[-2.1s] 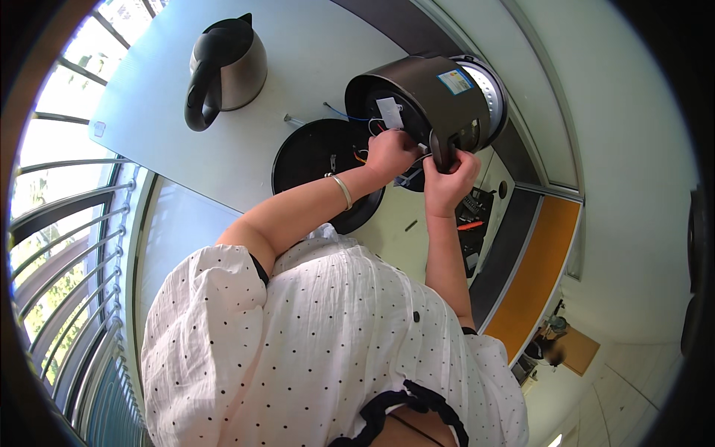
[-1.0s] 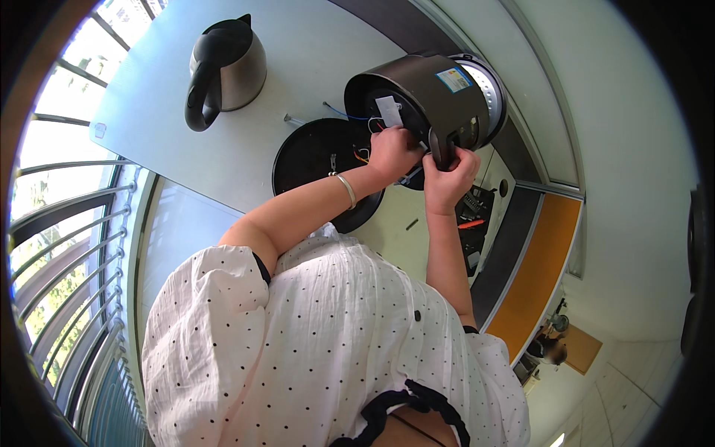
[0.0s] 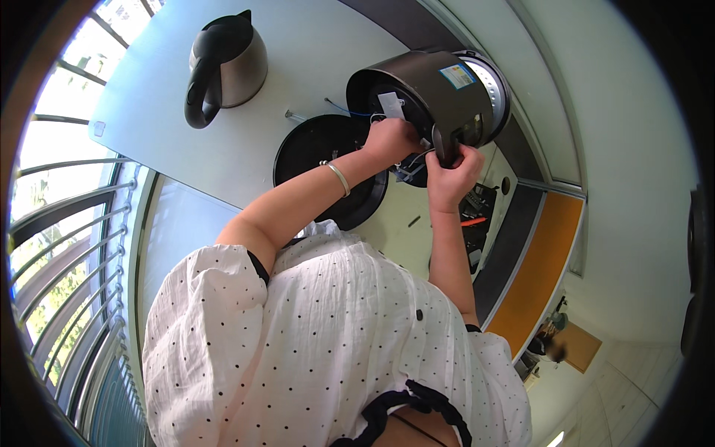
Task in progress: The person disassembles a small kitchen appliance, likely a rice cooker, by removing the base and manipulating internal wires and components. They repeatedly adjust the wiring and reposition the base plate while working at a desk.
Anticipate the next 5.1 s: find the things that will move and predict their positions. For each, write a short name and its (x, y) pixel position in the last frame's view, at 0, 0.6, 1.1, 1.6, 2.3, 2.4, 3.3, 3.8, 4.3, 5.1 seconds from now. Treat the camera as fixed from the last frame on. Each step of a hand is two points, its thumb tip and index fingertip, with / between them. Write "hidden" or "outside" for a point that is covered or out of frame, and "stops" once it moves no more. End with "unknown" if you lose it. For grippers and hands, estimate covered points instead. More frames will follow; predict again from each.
brown rice cooker body: (425, 105) (428, 101) (446, 109) (446, 114) (448, 116) (447, 115) (447, 109) (436, 99) (429, 98) (428, 99)
left hand: (419, 149)/(411, 146) (412, 154)/(410, 148) (401, 138)/(406, 133) (395, 129)/(400, 126) (391, 125)/(394, 120) (390, 120)/(392, 117) (395, 128)/(397, 129) (419, 136)/(407, 143) (417, 142)/(412, 150) (417, 145)/(417, 151)
right hand: (434, 152)/(459, 147) (432, 151)/(458, 147) (419, 146)/(444, 141) (413, 142)/(439, 140) (413, 139)/(441, 137) (413, 139)/(440, 137) (416, 143)/(442, 141) (428, 147)/(454, 144) (430, 149)/(456, 141) (434, 148)/(460, 141)

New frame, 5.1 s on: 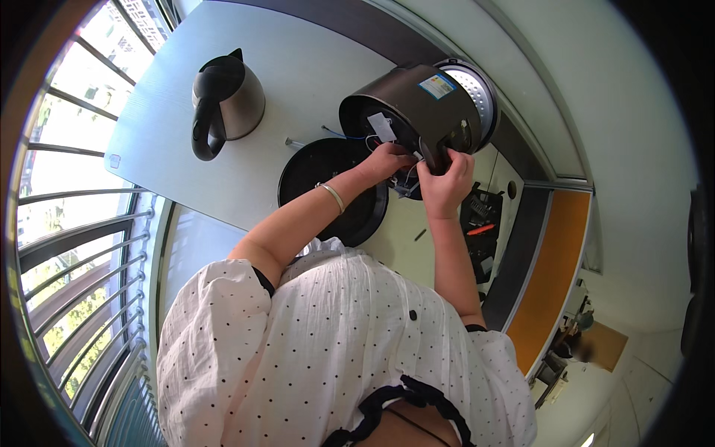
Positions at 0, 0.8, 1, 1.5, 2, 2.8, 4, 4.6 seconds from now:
brown rice cooker body: (414, 114) (416, 118) (416, 118) (413, 124) (412, 125) (417, 116) (415, 123) (423, 141)
left hand: (412, 160)/(413, 165) (342, 168)/(345, 163) (339, 170)/(341, 165) (338, 168)/(340, 157) (392, 141)/(394, 138) (437, 117)/(441, 124) (412, 141)/(413, 137) (395, 148)/(401, 143)
right hand: (427, 161)/(450, 151) (434, 157)/(456, 149) (437, 157)/(458, 148) (447, 148)/(465, 143) (445, 144)/(463, 133) (427, 147)/(447, 136) (448, 114)/(468, 108) (481, 149)/(489, 147)

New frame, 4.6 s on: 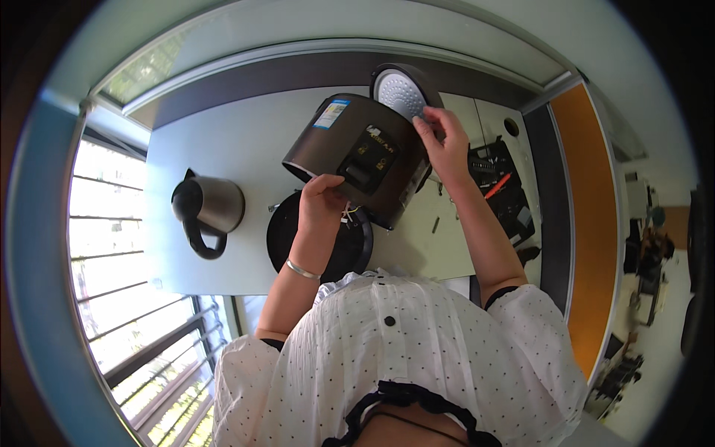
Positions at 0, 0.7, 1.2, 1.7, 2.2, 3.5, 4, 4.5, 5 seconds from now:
brown rice cooker body: (357, 153) (370, 157) (375, 154) (366, 153) (367, 164) (368, 141) (374, 142) (377, 148) (371, 144)
left hand: (337, 176)/(341, 168) (316, 164)/(327, 143) (321, 143)/(330, 125) (311, 138)/(321, 121) (329, 133)/(341, 120) (324, 115)/(338, 104) (310, 124)/(330, 111) (328, 147)/(343, 133) (357, 161)/(366, 150)
right hand: (418, 121)/(428, 112) (451, 177)/(448, 173) (400, 244)/(397, 232) (363, 264)/(348, 254) (375, 259)/(371, 248) (360, 260)/(360, 255) (387, 230)/(388, 223) (444, 193)/(449, 184) (379, 198)/(410, 142)

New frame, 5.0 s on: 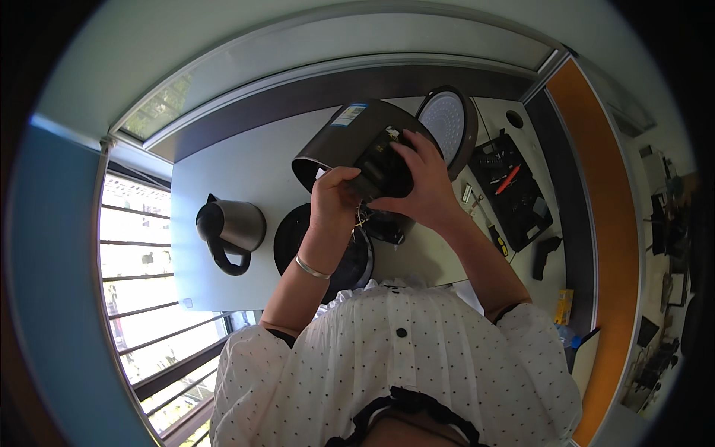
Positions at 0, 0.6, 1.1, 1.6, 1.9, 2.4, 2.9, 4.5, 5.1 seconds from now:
brown rice cooker body: (363, 151) (365, 164) (365, 171) (382, 165) (394, 172) (392, 170) (393, 169) (394, 186) (400, 182)
left hand: (352, 168)/(360, 157) (368, 183)/(368, 178) (378, 187)/(380, 177) (364, 192)/(369, 188) (360, 196)/(365, 187) (358, 200)/(360, 192) (363, 201)/(367, 192) (352, 205)/(356, 199) (362, 195)/(370, 192)
right hand: (378, 200)/(398, 143) (377, 208)/(384, 174) (385, 206)/(386, 180) (375, 220)/(376, 188) (368, 218)/(376, 197) (370, 220)/(379, 193) (392, 224)/(405, 194) (373, 219)/(380, 205) (376, 216)/(387, 206)

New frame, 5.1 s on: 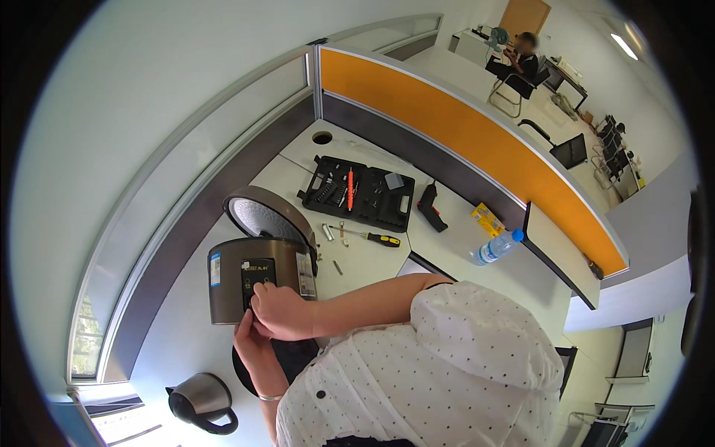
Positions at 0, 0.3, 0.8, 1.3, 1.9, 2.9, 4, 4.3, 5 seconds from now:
brown rice cooker body: (261, 280) (250, 270) (238, 296) (240, 299) (239, 298) (245, 291) stops
left hand: (247, 312)/(251, 305) (248, 309)/(249, 301) (252, 299)/(258, 295) (242, 299)/(256, 294) (235, 303)/(250, 290) (252, 326)/(252, 317) (286, 327)/(281, 324) (290, 335)/(285, 329) (301, 313)/(294, 297)
right hand: (267, 319)/(267, 306) (265, 307)/(269, 302) (275, 312)/(266, 286) (273, 304)/(268, 282) (274, 302)/(267, 284) (269, 293)/(258, 277) (271, 283)/(263, 267) (274, 285)/(266, 269) (276, 288)/(267, 272)

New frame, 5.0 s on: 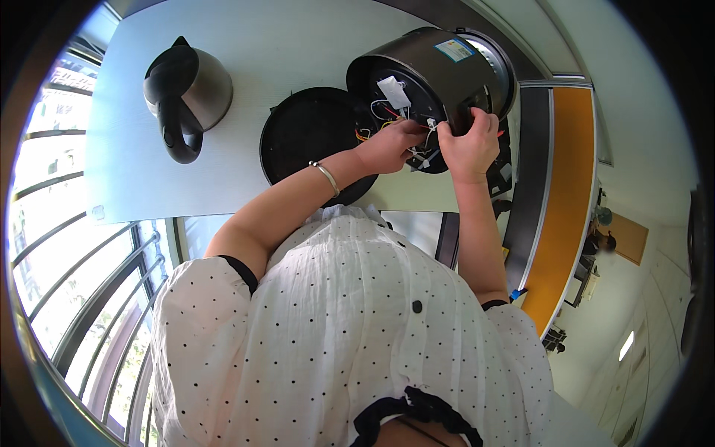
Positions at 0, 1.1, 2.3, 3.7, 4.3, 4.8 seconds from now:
brown rice cooker body: (429, 87) (439, 89) (453, 93) (456, 89) (449, 89) (443, 101)
round black base plate: (321, 148) (321, 148) (321, 148) (298, 166) (293, 151) (299, 149)
left hand: (410, 151)/(429, 138) (343, 118)/(344, 103) (413, 71)/(414, 90) (273, 155)/(254, 138) (242, 124)/(238, 121) (239, 110)/(237, 105)
right hand: (446, 121)/(472, 111) (457, 114)/(479, 104) (431, 114)/(453, 105) (443, 124)/(463, 112) (472, 106)/(492, 97) (502, 121)/(524, 113)

